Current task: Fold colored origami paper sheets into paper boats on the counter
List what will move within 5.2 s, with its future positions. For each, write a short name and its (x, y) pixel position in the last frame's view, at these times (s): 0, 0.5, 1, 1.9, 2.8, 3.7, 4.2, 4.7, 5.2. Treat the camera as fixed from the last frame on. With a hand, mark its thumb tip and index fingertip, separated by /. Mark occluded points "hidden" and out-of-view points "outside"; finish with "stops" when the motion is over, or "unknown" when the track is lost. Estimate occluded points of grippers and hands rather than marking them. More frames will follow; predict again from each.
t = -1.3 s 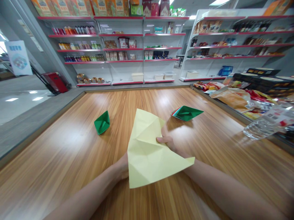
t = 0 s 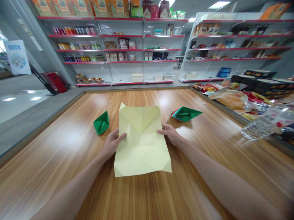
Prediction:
pale yellow origami paper: (142, 141) (139, 144) (143, 148) (143, 146) (143, 149) (147, 146) (142, 145) (148, 148) (149, 147)
left hand: (127, 134)/(127, 131) (119, 133)/(120, 133) (133, 154)/(139, 142) (129, 148)/(135, 140) (145, 159)/(140, 133) (135, 146)/(143, 136) (133, 143)/(139, 142) (148, 162)/(152, 156) (146, 157)/(153, 147)
right hand: (159, 132)/(154, 128) (162, 135)/(156, 137) (151, 144)/(144, 139) (149, 139)/(151, 131) (149, 138)/(150, 137) (155, 130)/(152, 130) (151, 134)/(153, 135) (149, 139)/(153, 135) (151, 135)/(155, 135)

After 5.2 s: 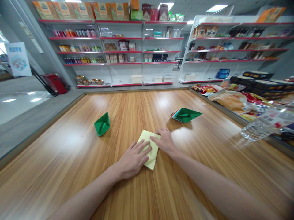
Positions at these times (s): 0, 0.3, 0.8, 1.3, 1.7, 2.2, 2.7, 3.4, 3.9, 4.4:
pale yellow origami paper: (149, 149) (149, 148) (144, 150) (141, 148) (141, 152) (141, 147) (141, 150) (138, 152) (139, 143) (141, 142)
left hand: (147, 158)/(153, 148) (147, 159)/(150, 145) (149, 165)/(144, 139) (148, 164)/(139, 138) (136, 144)/(137, 139) (136, 146)/(135, 134) (135, 145)/(137, 146) (133, 146)/(138, 136) (138, 152)/(138, 151) (136, 142)/(134, 131)
right hand: (152, 136)/(155, 136) (152, 135)/(155, 135) (148, 147)/(143, 133) (141, 154)/(137, 140) (144, 152)/(136, 143) (142, 152)/(152, 129) (146, 143)/(142, 141) (148, 157)/(137, 152) (143, 148)/(143, 148) (146, 142)/(150, 144)

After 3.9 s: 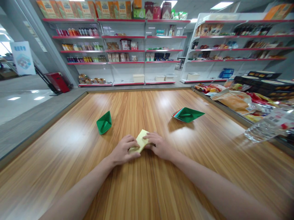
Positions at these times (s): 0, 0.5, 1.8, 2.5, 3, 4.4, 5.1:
pale yellow origami paper: (141, 142) (143, 141) (140, 132) (145, 146) (147, 154) (145, 148) (145, 148)
left hand: (140, 151)/(140, 150) (138, 141)/(136, 130) (132, 137)/(133, 140) (133, 144)/(138, 146) (136, 149)/(142, 152) (141, 148)/(143, 137) (138, 148)/(142, 136)
right hand: (145, 147)/(145, 147) (148, 141)/(152, 143) (148, 142)/(156, 124) (153, 139)/(147, 137) (157, 139)/(148, 136) (150, 142)/(147, 135) (145, 150)/(140, 140)

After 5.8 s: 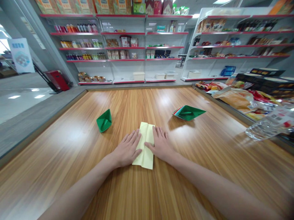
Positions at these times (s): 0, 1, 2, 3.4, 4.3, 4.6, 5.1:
left hand: (142, 150)/(142, 135) (145, 159)/(144, 132) (145, 145)/(148, 155) (146, 147)/(146, 136) (145, 149)/(148, 137) (143, 146)/(145, 134) (136, 144)/(142, 133)
right hand: (146, 143)/(151, 128) (148, 140)/(147, 144) (147, 139)/(147, 135) (146, 142)/(150, 141) (147, 146)/(145, 142) (150, 144)/(149, 141) (151, 145)/(141, 135)

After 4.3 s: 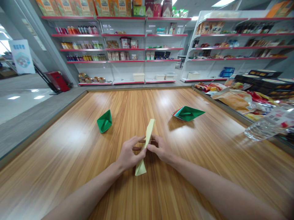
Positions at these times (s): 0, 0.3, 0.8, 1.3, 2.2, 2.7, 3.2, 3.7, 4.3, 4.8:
pale yellow origami paper: (145, 147) (146, 146) (143, 149) (143, 152) (146, 149) (145, 151) (145, 155) (146, 153) (145, 146) (142, 144)
left hand: (146, 149)/(148, 137) (143, 146)/(145, 134) (137, 144)/(142, 133) (141, 144)/(141, 141) (136, 142)/(140, 134) (142, 148)/(144, 137) (142, 149)/(146, 136) (145, 151)/(150, 139) (141, 149)/(147, 136) (136, 142)/(142, 138)
right hand: (147, 146)/(145, 142) (150, 144)/(149, 142) (151, 145)/(141, 135) (148, 146)/(139, 141) (150, 139)/(147, 139) (151, 135)/(150, 136) (146, 147)/(145, 146) (149, 143)/(148, 146) (154, 136)/(151, 135) (153, 141)/(147, 138)

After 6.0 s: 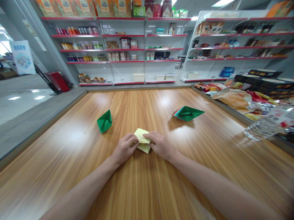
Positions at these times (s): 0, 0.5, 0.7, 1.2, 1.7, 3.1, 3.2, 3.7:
pale yellow origami paper: (143, 141) (143, 142) (142, 142) (141, 142) (143, 146) (142, 147) (142, 146) (145, 136)
left hand: (138, 142)/(138, 144) (140, 146)/(151, 145) (139, 145)/(147, 146) (138, 141)/(141, 142) (136, 138)/(138, 137) (138, 140)/(138, 142) (138, 140)/(139, 142) (136, 135)/(137, 130)
right hand: (148, 142)/(143, 137) (148, 143)/(142, 136) (145, 143)/(139, 140) (145, 142)/(143, 142) (147, 137)/(148, 141) (146, 139)/(145, 144) (146, 139)/(145, 143) (151, 133)/(151, 133)

